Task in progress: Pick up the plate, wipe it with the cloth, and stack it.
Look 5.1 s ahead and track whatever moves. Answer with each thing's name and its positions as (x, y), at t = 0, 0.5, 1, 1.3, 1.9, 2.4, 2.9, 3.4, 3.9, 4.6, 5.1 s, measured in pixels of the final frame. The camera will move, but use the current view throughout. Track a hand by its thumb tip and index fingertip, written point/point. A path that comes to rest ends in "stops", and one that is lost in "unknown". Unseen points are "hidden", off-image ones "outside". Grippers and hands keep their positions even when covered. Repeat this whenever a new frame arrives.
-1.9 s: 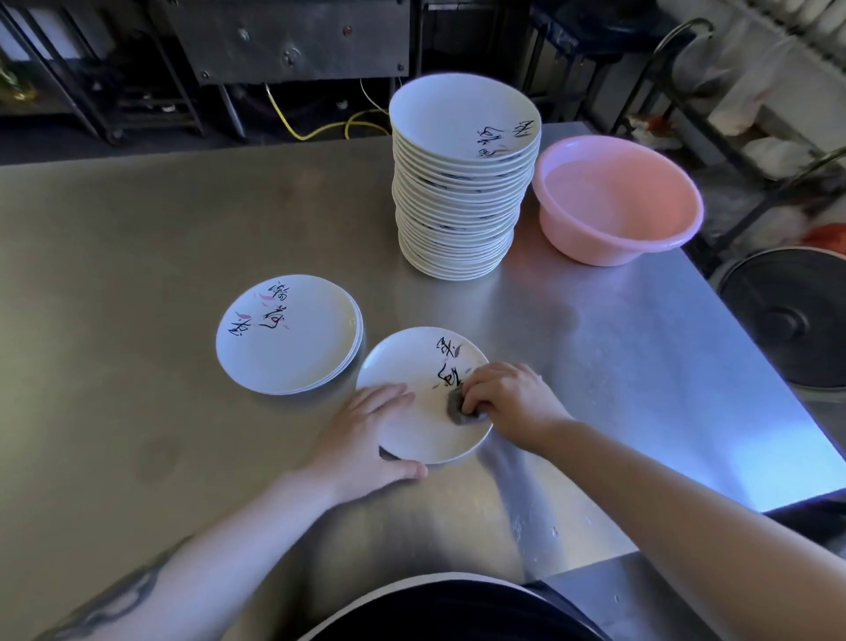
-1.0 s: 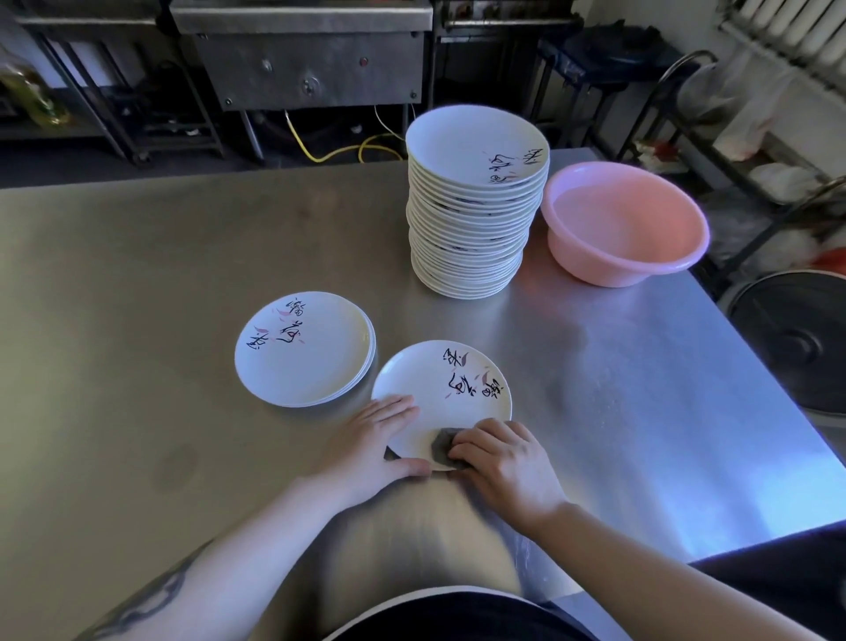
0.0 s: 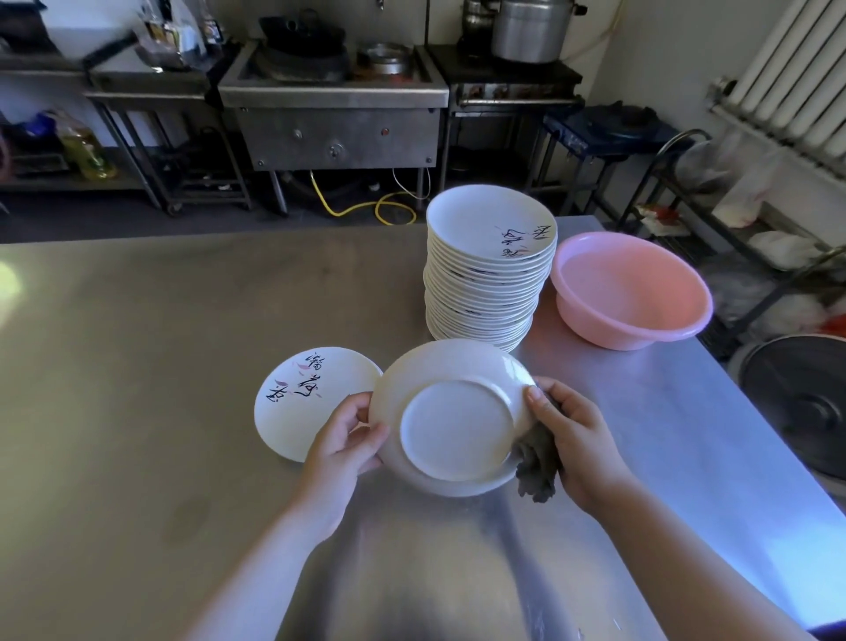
white plate with black calligraphy: (452, 418) (449, 418) (449, 401) (452, 411) (454, 418) (442, 356) (436, 298) (433, 323) (448, 364) (447, 380) (440, 339)
gray cloth: (535, 460) (542, 399) (445, 416) (510, 385) (446, 351) (528, 387) (428, 374) (522, 367) (460, 325) (505, 333) (440, 409)
left hand: (391, 426)/(391, 407) (381, 407)/(389, 385) (385, 395)/(391, 373) (404, 394)/(404, 373) (418, 395)/(431, 370) (380, 356)/(386, 332) (389, 335)/(391, 319) (372, 342)/(372, 321) (407, 359)/(416, 336) (392, 367)/(405, 337) (385, 358)/(385, 345)
right hand: (528, 385)/(511, 394) (549, 362)/(534, 355) (462, 427)/(443, 422) (499, 373)/(487, 359) (454, 362)/(438, 354) (521, 358)/(522, 343) (425, 383)/(421, 367) (516, 342)/(526, 325) (456, 323)/(444, 308) (491, 311)/(483, 296) (434, 406)/(428, 394)

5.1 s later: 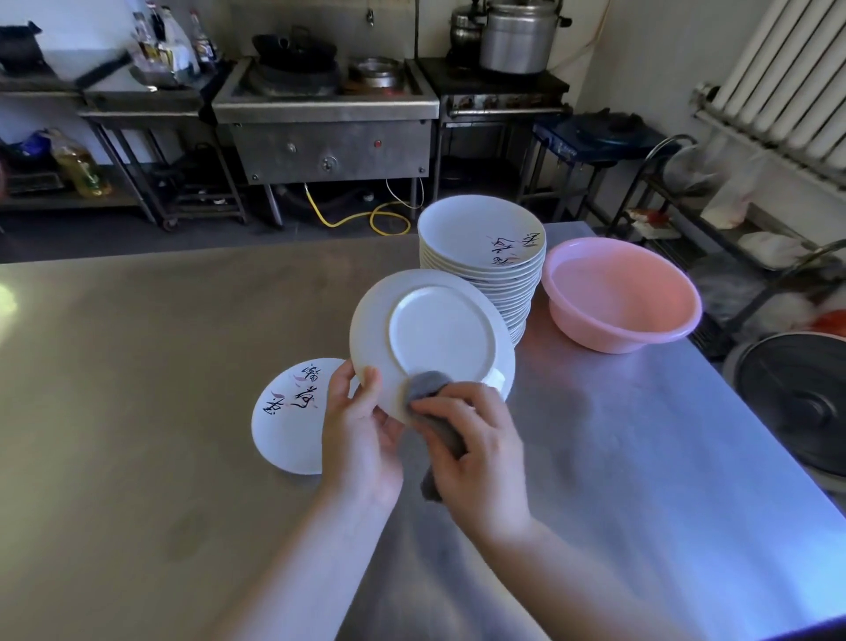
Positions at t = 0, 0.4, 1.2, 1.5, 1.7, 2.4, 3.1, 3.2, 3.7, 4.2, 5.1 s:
white plate with black calligraphy: (432, 348) (434, 336) (432, 405) (418, 401) (417, 408) (398, 387) (319, 412) (319, 412) (316, 413) stops
gray cloth: (434, 416) (454, 407) (468, 345) (498, 390) (499, 404) (467, 424) (442, 441) (437, 441) (420, 448) (466, 422) (546, 343)
left hand: (379, 367)/(379, 355) (366, 355)/(368, 337) (396, 379)/(413, 357) (398, 377)/(417, 361) (397, 389)/(417, 367) (374, 396)/(331, 377) (303, 456)/(258, 421) (302, 454)/(261, 421) (317, 475)/(279, 416) (360, 413)/(334, 366) (458, 244)/(432, 263)
right hand: (428, 414)/(421, 403) (457, 404)/(446, 396) (457, 335)/(449, 323) (462, 376)/(455, 345) (463, 393)/(462, 375) (443, 407)/(441, 402) (436, 415)/(427, 392) (431, 416)/(422, 394) (414, 425)/(404, 401) (455, 397)/(466, 379) (537, 332)/(548, 311)

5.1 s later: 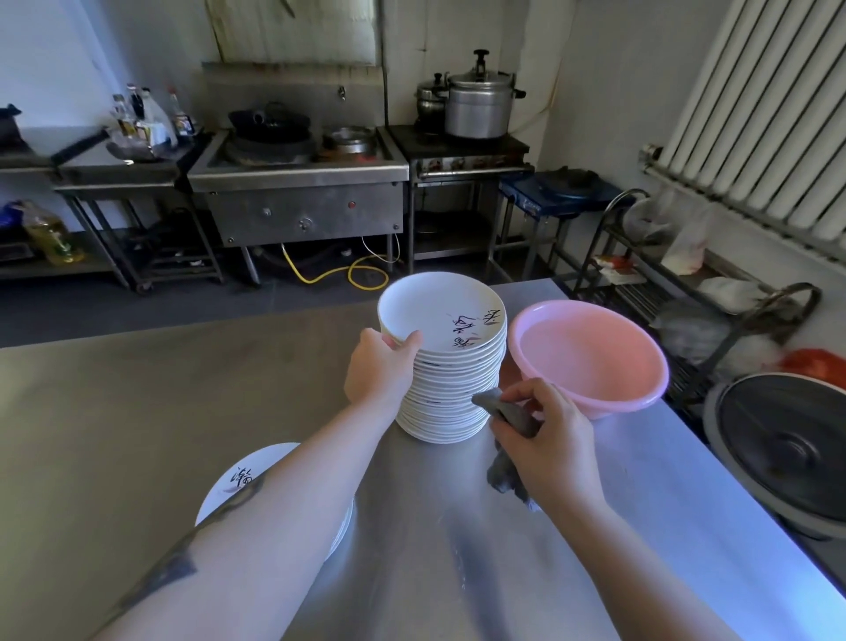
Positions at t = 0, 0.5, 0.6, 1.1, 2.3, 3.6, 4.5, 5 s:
white plate with black calligraphy: (442, 312) (443, 309) (442, 307) (420, 388) (425, 624) (426, 616) (425, 617) (406, 606)
gray cloth: (508, 439) (500, 443) (501, 443) (551, 501) (439, 603) (427, 542) (452, 566) (447, 608)
left hand: (417, 329)/(392, 349) (399, 323)/(391, 329) (395, 319)/(390, 320) (348, 410)/(337, 394) outside/(362, 560) outside/(400, 574) outside/(415, 577) outside/(401, 583)
right hand: (499, 425)/(506, 406) (493, 423)/(498, 409) (495, 425)/(500, 408) (545, 467)/(552, 455) (447, 617)/(432, 603) (447, 584)/(432, 570) (465, 580)/(454, 577) (463, 621)/(451, 620)

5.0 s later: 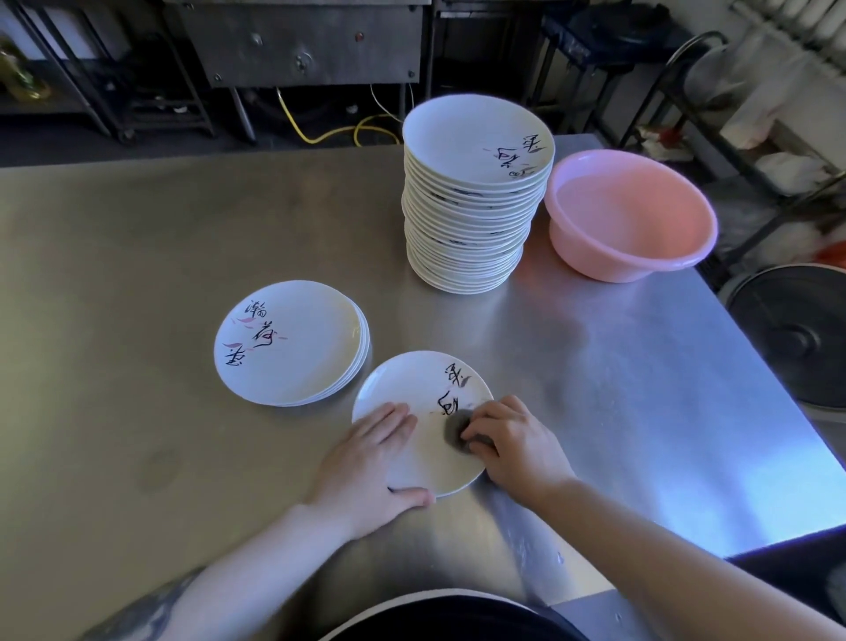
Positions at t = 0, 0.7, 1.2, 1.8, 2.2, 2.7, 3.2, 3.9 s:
white plate with black calligraphy: (423, 423) (426, 413) (434, 405) (435, 379) (428, 368) (426, 354) (428, 350) (425, 345)
gray cloth: (460, 430) (451, 439) (448, 444) (463, 397) (516, 393) (523, 386) (469, 305) (492, 289)
left hand: (437, 496)/(417, 407) (442, 489)/(415, 415) (435, 475)/(417, 400) (426, 413)/(424, 395) (370, 357)/(378, 343) (347, 368)/(362, 353) (359, 356)/(372, 346) (365, 344)/(374, 334)
right hand: (474, 440)/(463, 438) (468, 451)/(458, 453) (459, 464)/(450, 456) (470, 401)/(467, 398) (498, 362)/(494, 360) (513, 322)/(504, 319) (469, 322)/(459, 304) (490, 270)/(485, 247)

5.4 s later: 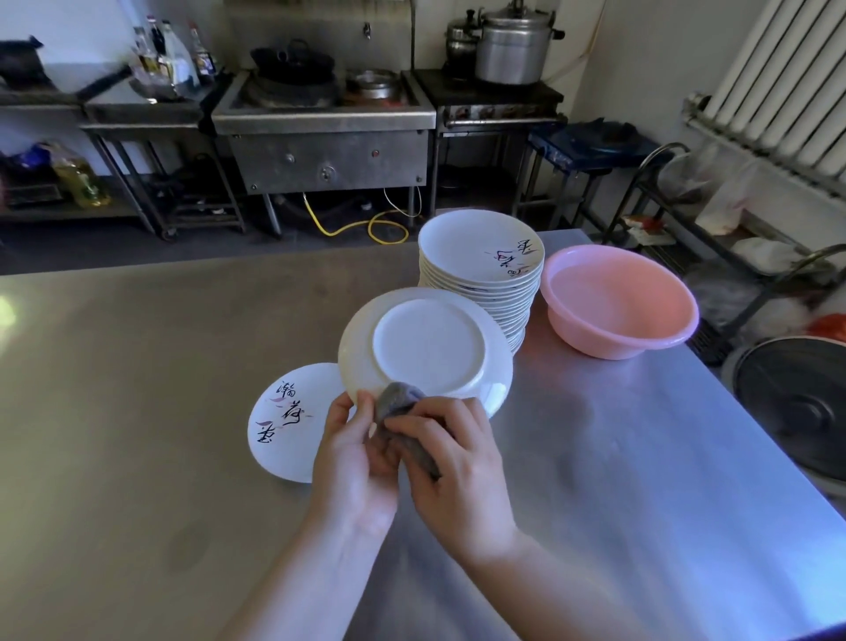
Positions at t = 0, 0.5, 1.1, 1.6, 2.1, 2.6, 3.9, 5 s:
white plate with black calligraphy: (426, 357) (448, 399) (444, 404) (433, 369) (451, 425) (418, 451) (342, 423) (309, 418)
gray cloth: (402, 420) (526, 372) (517, 380) (435, 418) (485, 372) (487, 445) (445, 463) (429, 464)
left hand: (368, 390)/(376, 386) (399, 407)/(403, 401) (395, 404)/(395, 391) (378, 387)/(384, 379) (401, 426)/(411, 418) (397, 432)/(411, 436) (314, 461)/(285, 428) (317, 483)/(284, 428)
right hand: (409, 426)/(397, 417) (511, 345)/(511, 331) (507, 347)/(503, 335) (433, 421)/(427, 411) (469, 341)/(462, 329) (453, 425)/(444, 410) (424, 450)/(426, 434) (424, 460)/(407, 425)

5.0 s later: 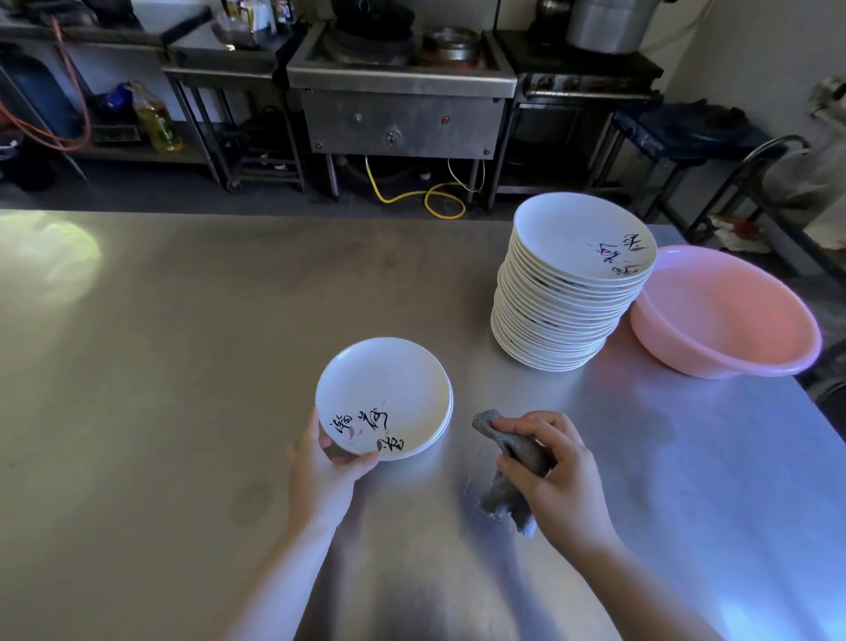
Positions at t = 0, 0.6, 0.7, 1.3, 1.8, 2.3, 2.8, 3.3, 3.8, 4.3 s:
white plate with black calligraphy: (584, 238) (584, 238) (584, 238) (589, 234) (588, 226) (570, 349) (521, 516) stops
gray cloth: (512, 469) (581, 463) (604, 442) (660, 399) (651, 402) (707, 465) (604, 538) (538, 516) (525, 520) (508, 454)
left hand: (384, 464)/(358, 404) (474, 429)/(470, 395) (501, 398)/(501, 367) (566, 248)/(541, 280) (544, 230)/(536, 229) (503, 356)/(491, 328) (461, 517)/(456, 492) (507, 584)/(461, 458) (506, 578)/(458, 454) (493, 576)/(512, 467)
right hand: (502, 462)/(495, 425) (567, 443)/(577, 422) (593, 426)/(598, 403) (653, 384)/(660, 357) (644, 382)/(651, 357) (702, 439)/(721, 419) (599, 517)/(603, 496) (543, 527)/(533, 517) (540, 559)/(524, 549) (523, 483)/(506, 469)

